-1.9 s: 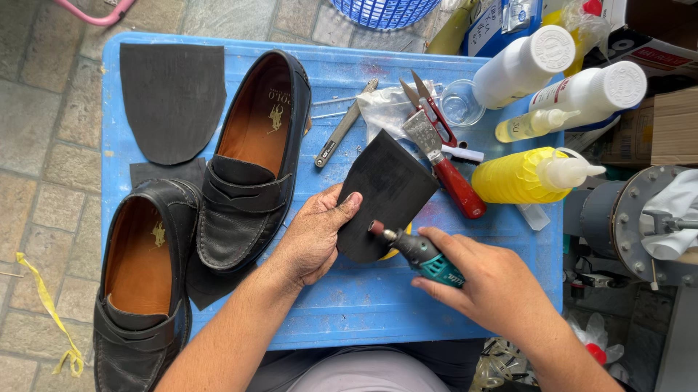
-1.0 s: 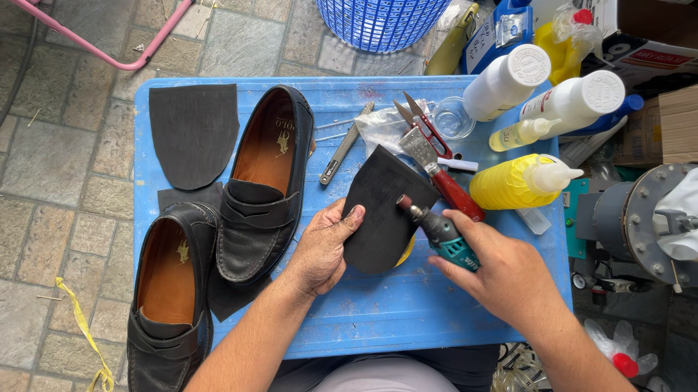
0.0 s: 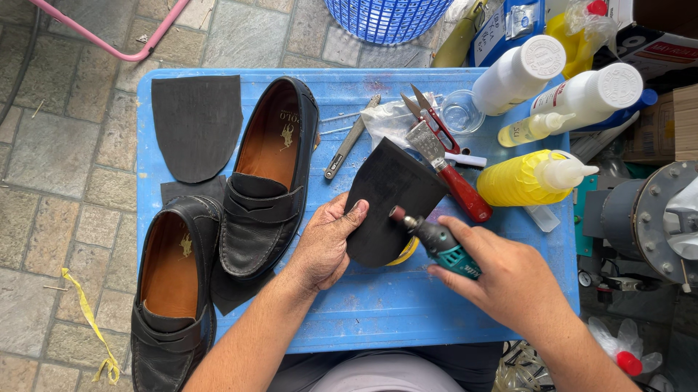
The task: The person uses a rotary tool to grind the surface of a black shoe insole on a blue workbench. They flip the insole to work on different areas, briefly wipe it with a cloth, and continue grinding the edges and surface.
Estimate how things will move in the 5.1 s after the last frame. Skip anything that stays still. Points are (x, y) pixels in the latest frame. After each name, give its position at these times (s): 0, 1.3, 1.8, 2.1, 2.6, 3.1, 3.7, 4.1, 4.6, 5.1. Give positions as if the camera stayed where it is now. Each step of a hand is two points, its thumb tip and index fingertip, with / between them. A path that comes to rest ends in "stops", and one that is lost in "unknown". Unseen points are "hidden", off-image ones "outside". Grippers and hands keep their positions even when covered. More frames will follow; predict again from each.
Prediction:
black rubber insole piece: (390, 200) (389, 208) (385, 213) (381, 235) (376, 242) (377, 237) stops
teal and black rotary tool: (450, 254) (489, 239) (495, 248) (480, 252) (460, 251) (461, 247) (455, 258) (462, 252) (452, 255) (454, 261)
left hand: (362, 201)/(380, 199) (377, 223)/(370, 207) (370, 218)/(370, 177) (370, 215)/(378, 210) (372, 216)/(382, 216) (370, 213)/(383, 214) (371, 212)/(383, 211) (369, 212)/(381, 212) stops
right hand: (433, 276)/(442, 219) (464, 261)/(479, 203) (471, 271)/(485, 211) (456, 275)/(468, 215) (439, 272)/(449, 218) (437, 267)/(449, 210) (436, 278)/(441, 224) (441, 274)/(448, 217) (438, 277)/(442, 222) (436, 285)/(441, 229)

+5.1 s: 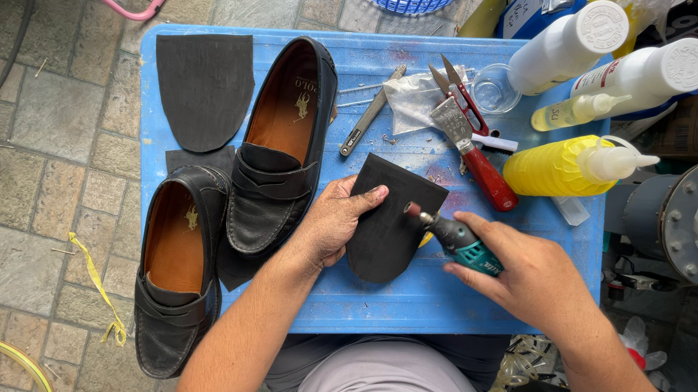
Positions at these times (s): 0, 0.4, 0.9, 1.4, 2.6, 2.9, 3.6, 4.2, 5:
black rubber insole piece: (392, 217) (391, 216) (392, 213) (394, 213) (396, 210) (401, 207) stops
teal and black rotary tool: (470, 250) (460, 258) (466, 247) (450, 268) (450, 279) (491, 253) (486, 236) (473, 240) (449, 270)
left hand: (381, 188)/(394, 190) (382, 184)/(395, 188) (382, 185)/(393, 186) (384, 182)/(396, 187) (382, 183)/(395, 186) (390, 189)/(392, 168) (393, 183)/(392, 166) (393, 183)/(392, 168) (388, 177)/(388, 162)
right hand: (448, 273)/(458, 216) (444, 279)/(450, 221) (447, 265)/(460, 207) (438, 288)/(435, 227) (436, 298)/(433, 239) (461, 273)/(481, 213) (463, 264)/(476, 198) (459, 270)/(462, 206) (446, 300)/(430, 232)

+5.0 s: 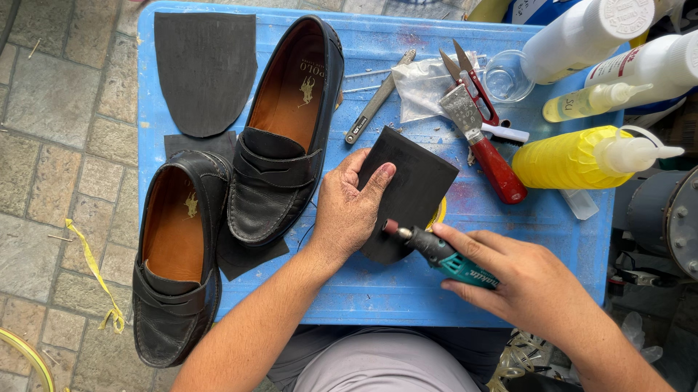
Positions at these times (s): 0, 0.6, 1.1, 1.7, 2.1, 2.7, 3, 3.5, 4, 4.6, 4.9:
black rubber insole piece: (406, 194) (403, 194) (403, 193) (421, 162) (426, 164) (424, 162) (423, 158) stops
teal and black rotary tool: (454, 262) (476, 229) (457, 248) (502, 248) (494, 239) (489, 237) (459, 264) (459, 268) (465, 260) (463, 261) (470, 257)
left hand: (394, 167)/(393, 152) (393, 168)/(395, 155) (392, 165)/(396, 152) (391, 161)/(410, 152) (395, 167)/(419, 159) (388, 162)/(411, 158) (381, 160)/(405, 155) (377, 158)/(401, 151) stops
right hand: (449, 293)/(435, 224) (459, 257)/(466, 192) (450, 275)/(440, 201) (486, 279)/(492, 203) (476, 269)/(482, 195) (471, 264)/(476, 194) (455, 294)/(439, 222) (453, 294)/(441, 228) (457, 285)/(451, 217) (458, 287)/(447, 219) (464, 284)/(456, 212)

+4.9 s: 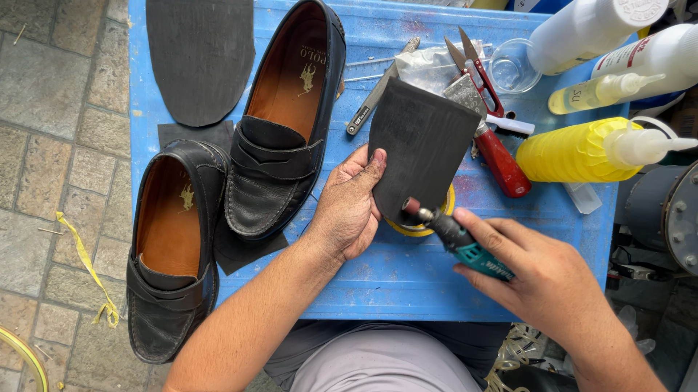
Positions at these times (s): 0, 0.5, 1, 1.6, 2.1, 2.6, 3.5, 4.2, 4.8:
black rubber insole piece: (420, 149) (417, 153) (427, 164) (425, 163) (425, 160) (422, 157) (421, 155) (422, 154) (418, 149)
teal and black rotary tool: (471, 252) (483, 242) (503, 215) (483, 237) (481, 238) (467, 247) (472, 247) (468, 255) (478, 255)
left hand: (378, 149)/(404, 141) (378, 154)/(400, 148) (386, 160)/(414, 160) (382, 153)/(412, 157) (377, 153)/(408, 155) (378, 144)/(411, 147) (377, 150)/(410, 155) (375, 152)/(406, 150) (369, 144)/(402, 142)
right hand: (464, 279)/(457, 206) (471, 266)/(473, 199) (484, 240)/(499, 168) (470, 262)/(474, 194) (465, 264)/(471, 193) (454, 269)/(456, 198) (463, 271)/(461, 201) (460, 279)/(450, 208) (466, 278)/(462, 209)

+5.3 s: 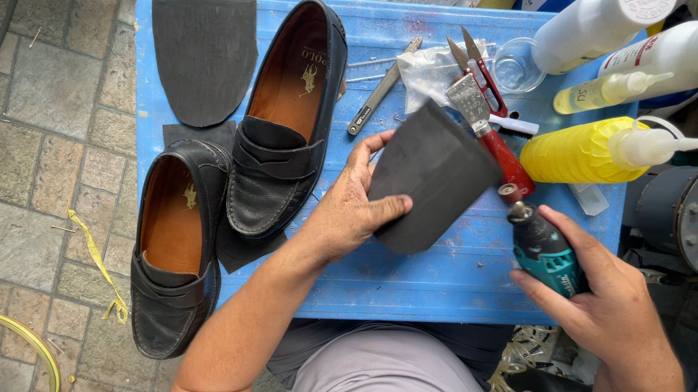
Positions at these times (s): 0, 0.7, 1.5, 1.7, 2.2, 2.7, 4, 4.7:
black rubber insole piece: (430, 176) (408, 216) (398, 168) (414, 165) (419, 156) (419, 151) (419, 184) (400, 154)
teal and black rotary tool: (548, 261) (549, 277) (568, 267) (567, 266) (566, 267) (581, 281) (529, 231) (524, 250)
left hand: (410, 200)/(396, 136) (383, 206)/(365, 123) (391, 177)/(389, 142) (408, 174)/(399, 120) (399, 153)/(407, 128) (390, 182)/(398, 146) (396, 206)/(412, 193) (375, 163)/(399, 154)
right hand: (517, 282)/(546, 211) (554, 299)/(518, 239) (577, 283)/(536, 215) (578, 285)/(537, 218) (577, 286)/(535, 220) (597, 298)/(559, 236) (536, 239)/(504, 174) (497, 272)/(504, 205)

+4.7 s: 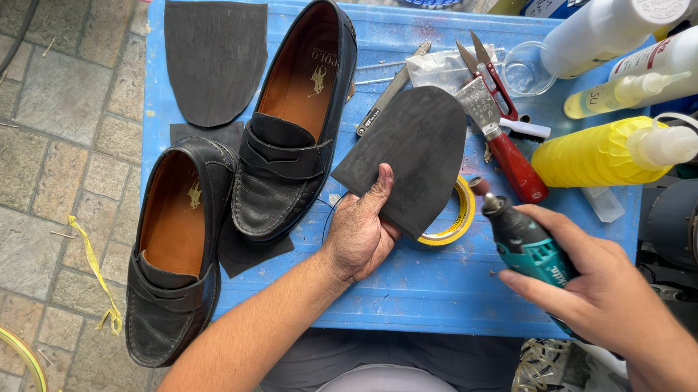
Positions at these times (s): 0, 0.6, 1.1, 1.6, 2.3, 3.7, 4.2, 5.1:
teal and black rotary tool: (536, 259) (489, 283) (491, 278) (497, 266) (483, 279) (499, 266) (483, 272) (480, 281)
right hand: (507, 283)/(513, 214) (465, 308)/(472, 243) (469, 298)/(478, 233) (473, 283)/(486, 219) (460, 297)/(468, 232) (474, 282)/(487, 217) (464, 288)/(474, 226) (458, 301)/(466, 235)

